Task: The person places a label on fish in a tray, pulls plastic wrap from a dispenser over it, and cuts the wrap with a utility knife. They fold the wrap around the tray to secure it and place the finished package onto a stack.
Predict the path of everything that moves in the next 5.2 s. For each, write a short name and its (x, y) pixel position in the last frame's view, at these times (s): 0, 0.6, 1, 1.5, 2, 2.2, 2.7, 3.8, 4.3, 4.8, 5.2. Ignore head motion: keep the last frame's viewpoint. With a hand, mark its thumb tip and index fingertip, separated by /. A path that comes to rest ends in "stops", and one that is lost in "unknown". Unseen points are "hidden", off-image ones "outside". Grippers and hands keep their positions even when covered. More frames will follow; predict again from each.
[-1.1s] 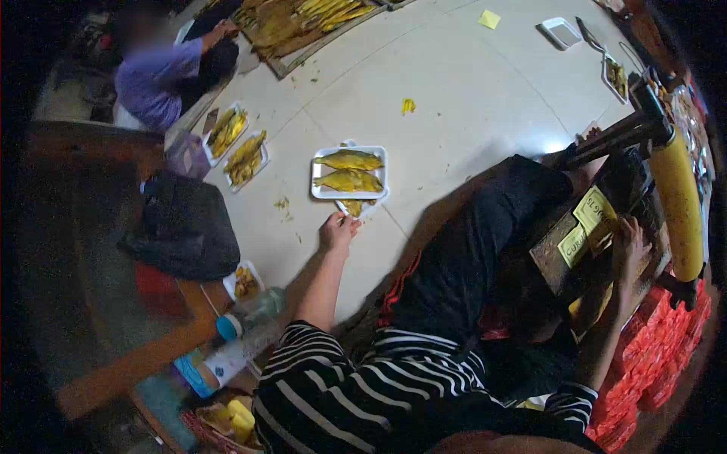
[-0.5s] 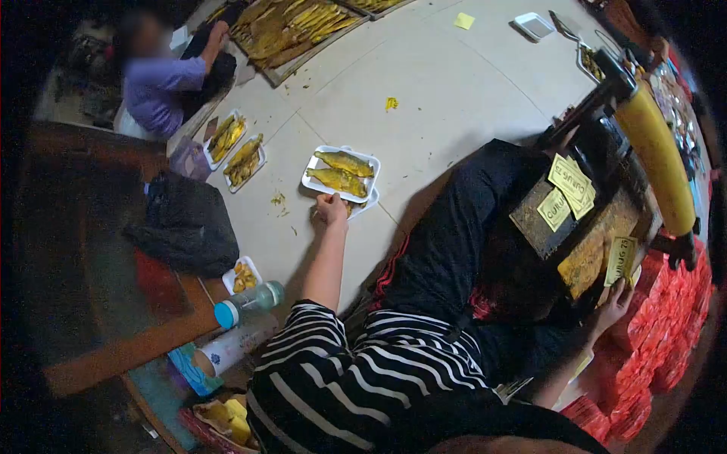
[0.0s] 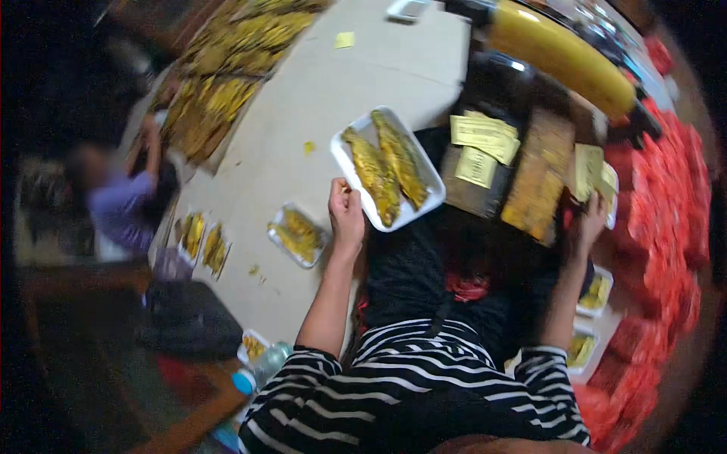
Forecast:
white foam tray with two fish: (387, 168) (513, 193) stops
yellow paper label: (587, 173) (617, 237) (616, 233) (615, 230) (615, 231) (614, 231) (594, 222) (500, 217) stops
clear plastic wrap sheet: hidden hidden hidden hidden hidden hidden hidden (529, 84) (545, 144) (559, 167) (573, 170)
thin yellow fish scrap: hidden hidden hidden (490, 210) (483, 208) (401, 157) (327, 171) hidden hidden hidden hidden
left hand: (357, 190)/(356, 187) (482, 188)/(474, 165) (497, 219)/(499, 204) (509, 206)/(507, 198) (477, 199)/(476, 194) (388, 143)/(391, 135) (318, 167)/(311, 153) (471, 55)/(477, 54) (422, 259)/(420, 264) (407, 142)/(387, 120) (371, 55)/(373, 60)
right hand: (594, 192)/(592, 187) (610, 249)/(611, 237) (607, 246)/(608, 235) (606, 245)/(606, 235) (606, 245)/(607, 234) (605, 244)/(605, 233) (602, 235)/(603, 223) (582, 94)/(583, 91) (591, 238)/(574, 251) (613, 255)/(596, 259) (621, 257)/(603, 266)

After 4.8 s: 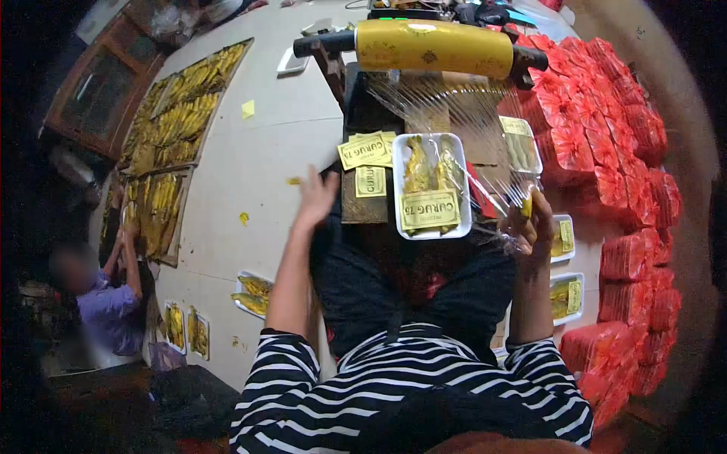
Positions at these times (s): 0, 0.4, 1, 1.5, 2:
clear plastic wrap sheet: (454, 142) (465, 138) (461, 143) (434, 188) (435, 169)
left hand: (331, 178)/(308, 164) (274, 112)/(280, 115) (363, 141)/(390, 153) (379, 250)/(378, 251) (407, 235)/(397, 246)
right hand: (540, 190)/(523, 201) (547, 188)/(532, 203) (539, 185)/(525, 202) (511, 238)/(497, 258) (486, 236)/(471, 240)

